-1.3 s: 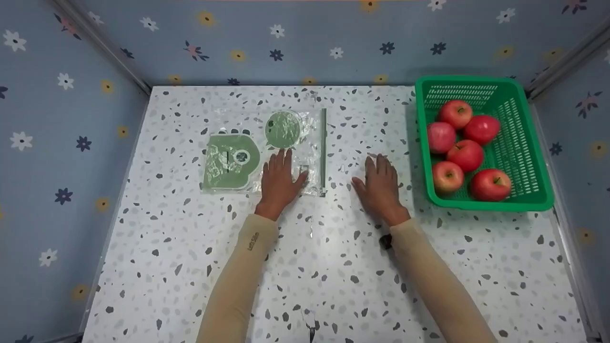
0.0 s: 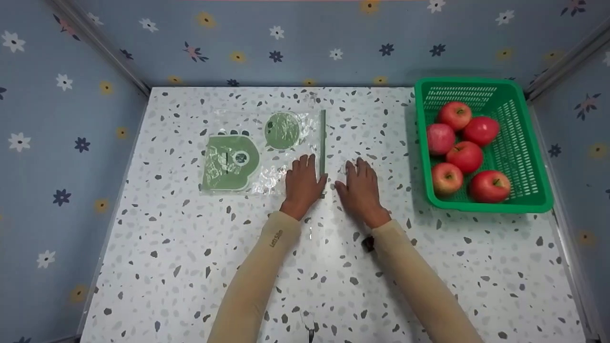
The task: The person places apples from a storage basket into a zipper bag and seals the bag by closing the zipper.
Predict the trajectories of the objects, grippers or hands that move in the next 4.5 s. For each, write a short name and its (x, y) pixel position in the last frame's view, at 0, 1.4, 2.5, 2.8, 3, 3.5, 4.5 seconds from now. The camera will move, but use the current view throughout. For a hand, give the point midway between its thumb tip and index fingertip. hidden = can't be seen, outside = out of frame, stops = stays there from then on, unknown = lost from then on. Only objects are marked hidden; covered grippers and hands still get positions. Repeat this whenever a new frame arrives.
clear zipper bag with green dinosaur print: (266, 152) (267, 152) (277, 155) (277, 157) (278, 157) (279, 156) (283, 156)

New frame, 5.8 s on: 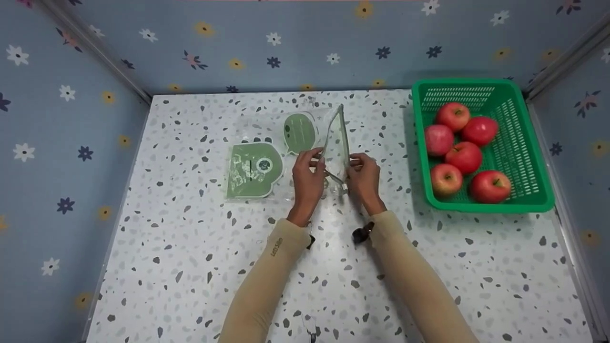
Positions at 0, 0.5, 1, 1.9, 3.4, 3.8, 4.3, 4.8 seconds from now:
right hand: (342, 157) (345, 152) (354, 148) (384, 143) (438, 154) (438, 168) (442, 181) (443, 173)

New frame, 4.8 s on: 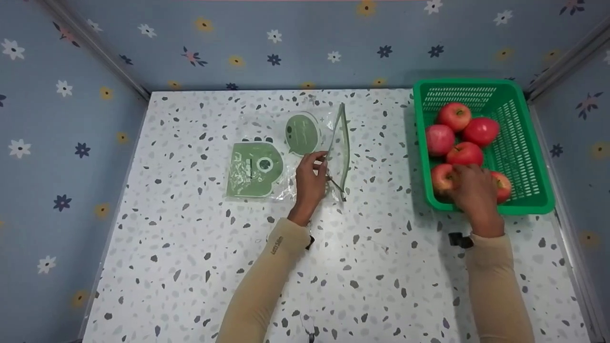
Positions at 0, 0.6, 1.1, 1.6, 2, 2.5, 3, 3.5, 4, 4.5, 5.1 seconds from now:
red-yellow apple: (446, 178) (446, 179) (446, 179) (446, 178) (446, 176) (450, 168) (447, 158) (435, 146) (409, 147) (386, 154) (367, 161)
right hand: (443, 173) (446, 180) (437, 175) (437, 174) (439, 172) (442, 163) (442, 153) (429, 142) (404, 143) (381, 151) (361, 157)

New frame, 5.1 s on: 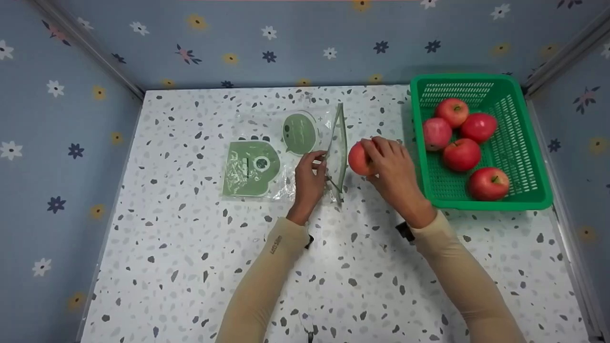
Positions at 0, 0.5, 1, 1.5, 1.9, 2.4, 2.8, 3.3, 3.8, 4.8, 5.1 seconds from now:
red-yellow apple: (364, 158) (351, 161) (344, 162) (343, 161) (341, 161) (340, 161) (339, 160) (334, 158) stops
right hand: (358, 155) (344, 158) (336, 158) (332, 156) (331, 154) (330, 153) (329, 153) (331, 153) (328, 154) (348, 149) (365, 145)

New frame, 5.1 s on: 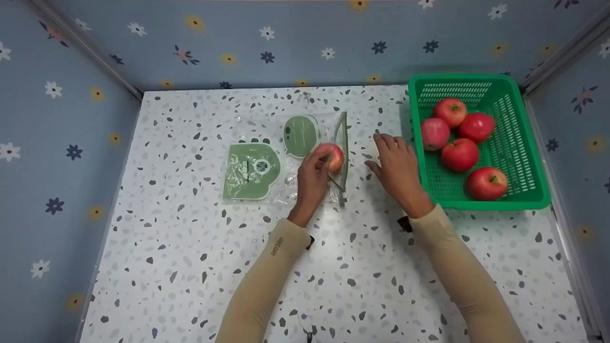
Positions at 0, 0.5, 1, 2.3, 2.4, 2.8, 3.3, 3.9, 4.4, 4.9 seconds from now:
large red apple: (487, 184) (487, 184) (487, 184) (487, 184) (486, 184) (485, 184) (485, 183) (486, 181) (490, 168) (484, 159)
right hand: (364, 145) (397, 142) (429, 142) (482, 164) (483, 166) (483, 171) (478, 179) (478, 178) (481, 166) (476, 159)

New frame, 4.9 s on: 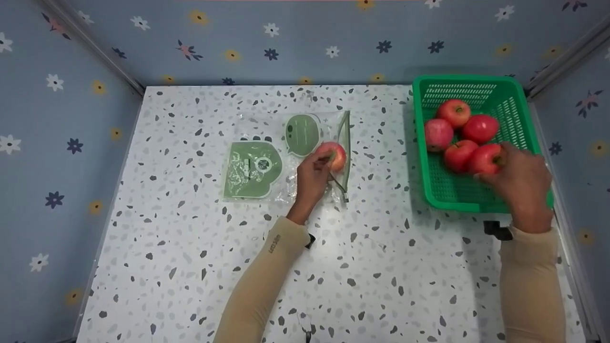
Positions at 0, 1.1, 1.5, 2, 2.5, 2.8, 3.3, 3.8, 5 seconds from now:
large red apple: (488, 161) (441, 145) (423, 147) (401, 151) (384, 157) (374, 159) (362, 162) (357, 162) (351, 162)
right hand: (479, 161) (431, 143) (415, 141) (393, 147) (379, 152) (367, 155) (354, 158) (348, 158) (339, 157)

